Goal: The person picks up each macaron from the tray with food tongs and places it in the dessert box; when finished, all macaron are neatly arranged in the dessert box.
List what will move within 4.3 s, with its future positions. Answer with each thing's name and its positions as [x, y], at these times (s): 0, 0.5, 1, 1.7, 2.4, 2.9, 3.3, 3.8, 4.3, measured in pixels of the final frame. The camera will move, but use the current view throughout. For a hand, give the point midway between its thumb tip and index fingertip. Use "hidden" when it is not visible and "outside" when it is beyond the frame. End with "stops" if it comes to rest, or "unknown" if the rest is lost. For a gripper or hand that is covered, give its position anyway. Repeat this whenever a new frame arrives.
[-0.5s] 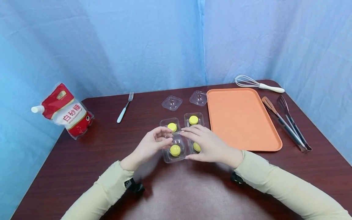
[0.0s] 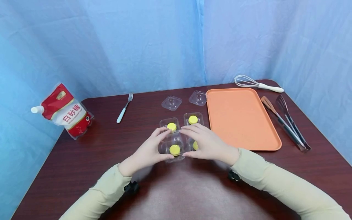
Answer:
left hand: [176, 143] [175, 146] [176, 149] stops
right hand: [184, 143] [182, 145] [182, 149] [181, 150] stops

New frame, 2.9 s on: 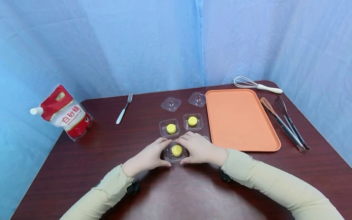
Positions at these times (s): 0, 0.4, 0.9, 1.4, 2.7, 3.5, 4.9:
right hand: [180, 151] [181, 152] [181, 153] [180, 153] [200, 107] [203, 104] [204, 107]

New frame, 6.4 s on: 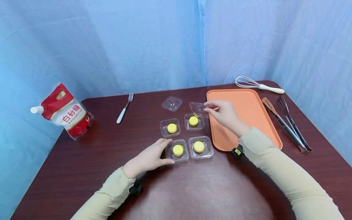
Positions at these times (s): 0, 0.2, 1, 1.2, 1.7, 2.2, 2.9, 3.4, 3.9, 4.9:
clear plastic lid: [199, 109] [197, 111] [190, 119] [190, 120] [191, 120] [190, 120] [192, 118] stops
left hand: [176, 150] [176, 145] [188, 125] [189, 125] [188, 124] [187, 122] [194, 119] [193, 118] [194, 121] [194, 121]
right hand: [207, 107] [206, 107] [200, 113] [198, 114] [198, 112] [199, 117] stops

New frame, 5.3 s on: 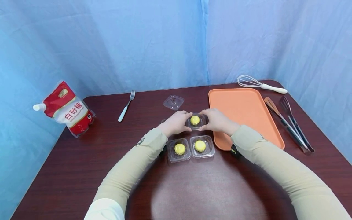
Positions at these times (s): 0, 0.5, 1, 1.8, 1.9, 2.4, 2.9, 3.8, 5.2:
clear plastic lid: [174, 102] [174, 102] [174, 102] [174, 102] [174, 102] [175, 102] [171, 103] [168, 103] [166, 107]
left hand: [195, 121] [194, 120] [185, 116] [173, 108] [173, 108] [175, 110] [174, 110] [173, 108] [165, 103]

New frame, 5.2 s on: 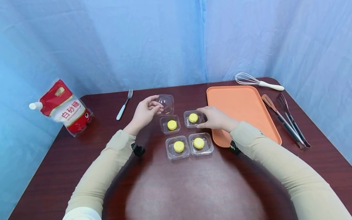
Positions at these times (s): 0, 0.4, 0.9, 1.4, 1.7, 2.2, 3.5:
clear plastic lid: [164, 105] [173, 109] [173, 112] [173, 116] [171, 119] [171, 122] [171, 124]
left hand: [163, 101] [169, 104] [170, 107] [170, 115] [168, 119] [168, 122] [169, 124]
right hand: [200, 117] [190, 110] [183, 113] [180, 116] [177, 119] [175, 123] [176, 125]

